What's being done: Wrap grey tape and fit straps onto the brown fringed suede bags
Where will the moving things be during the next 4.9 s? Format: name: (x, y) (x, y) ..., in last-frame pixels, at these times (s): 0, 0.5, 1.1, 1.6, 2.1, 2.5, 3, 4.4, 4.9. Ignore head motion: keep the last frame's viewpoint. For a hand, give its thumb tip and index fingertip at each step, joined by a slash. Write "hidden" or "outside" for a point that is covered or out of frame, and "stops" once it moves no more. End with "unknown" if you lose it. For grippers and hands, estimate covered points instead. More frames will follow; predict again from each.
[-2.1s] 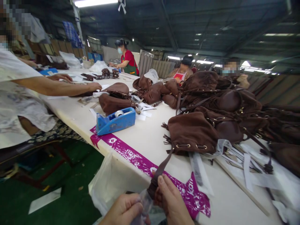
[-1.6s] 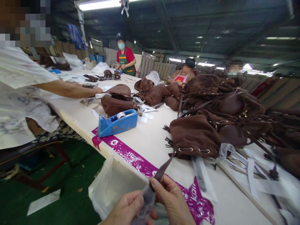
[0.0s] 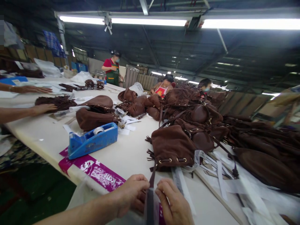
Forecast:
brown fringed suede bag: (172, 147) (172, 147) (172, 147) (172, 147) (175, 137) (168, 141) (159, 153) (166, 147) (162, 139)
translucent strap sleeve: (151, 207) (164, 189) (159, 186) (179, 176) (225, 156) (225, 94) (195, 126) (179, 110) (168, 110)
translucent strap sleeve: (182, 184) (182, 184) (182, 184) (182, 184) (182, 184) hidden hidden (168, 170) (172, 156)
left hand: (154, 187)/(149, 187) (162, 184)/(166, 194) (156, 167)/(160, 169) (162, 173)/(168, 161) (183, 148)/(188, 151) (222, 112)/(206, 127) (192, 135)/(192, 142) (176, 117)/(174, 120) unknown
right hand: (158, 190)/(157, 198) (162, 160)/(159, 163) (171, 169)/(166, 184) unknown

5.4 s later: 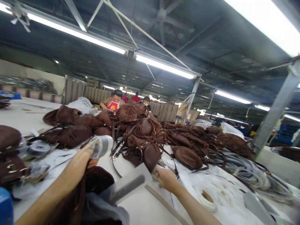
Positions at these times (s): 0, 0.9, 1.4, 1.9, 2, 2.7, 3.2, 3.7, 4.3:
brown fringed suede bag: (87, 194) outside outside stops
translucent strap sleeve: (101, 146) (130, 164) (136, 174) (134, 167) (134, 168) (130, 172) (131, 176) (132, 178) (134, 178)
translucent strap sleeve: (127, 185) (142, 179) hidden hidden hidden (126, 219) stops
short cardboard strip: (155, 177) (133, 184) (134, 186) (130, 161) (130, 164) (125, 169) hidden hidden hidden
left hand: (97, 147)/(98, 154) (118, 172)/(122, 172) (123, 184)/(129, 180) (127, 179)/(134, 166) (127, 180)/(135, 165) (128, 181)/(134, 174) (127, 187)/(133, 185) (123, 192)/(131, 184) (125, 193)/(131, 188)

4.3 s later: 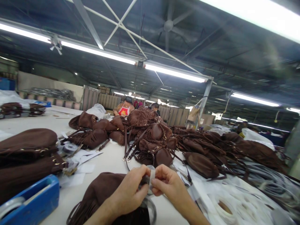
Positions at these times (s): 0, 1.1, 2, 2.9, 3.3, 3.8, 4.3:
translucent strap sleeve: (150, 176) (156, 179) (158, 183) (154, 183) (152, 181) (154, 186) (150, 181)
left hand: (144, 187)/(149, 183) (149, 189)/(151, 195) (152, 193)/(152, 202) (149, 193)/(155, 189) (151, 189)/(153, 195) (151, 194)/(151, 200) (148, 193)/(150, 196)

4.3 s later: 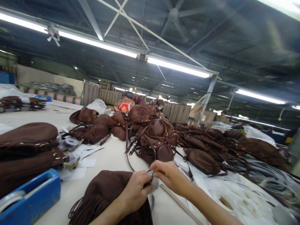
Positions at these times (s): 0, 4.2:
left hand: (150, 189)/(152, 192) (150, 177)/(148, 180)

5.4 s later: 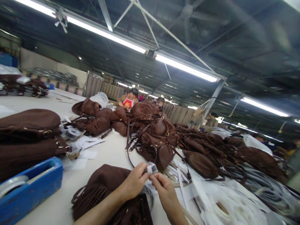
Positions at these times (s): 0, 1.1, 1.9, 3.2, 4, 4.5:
brown fringed suede bag: (108, 191) (108, 191) (108, 191) (108, 191) (119, 204) (118, 208)
translucent strap sleeve: (151, 169) (154, 171) (159, 180) (162, 184) (162, 167) (152, 168)
left hand: (149, 174)/(148, 176) (151, 171)/(152, 176) (154, 182)/(159, 169) (153, 177)/(154, 183) (124, 200)/(146, 204) (113, 215)/(130, 197)
right hand: (151, 176)/(152, 185) (151, 177)/(150, 180) (162, 186)/(157, 190) (159, 184)/(158, 194) (158, 164)/(159, 172) (167, 200)/(157, 196)

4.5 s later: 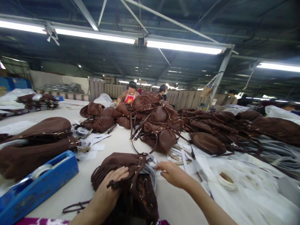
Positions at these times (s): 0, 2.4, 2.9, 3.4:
brown fringed suede bag: (126, 184) (106, 156) stops
translucent strap sleeve: (150, 175) (168, 191) (155, 187) (152, 183)
left hand: (118, 186)/(130, 173) (147, 178)/(148, 181) (138, 167)/(136, 172) (144, 175)/(142, 177)

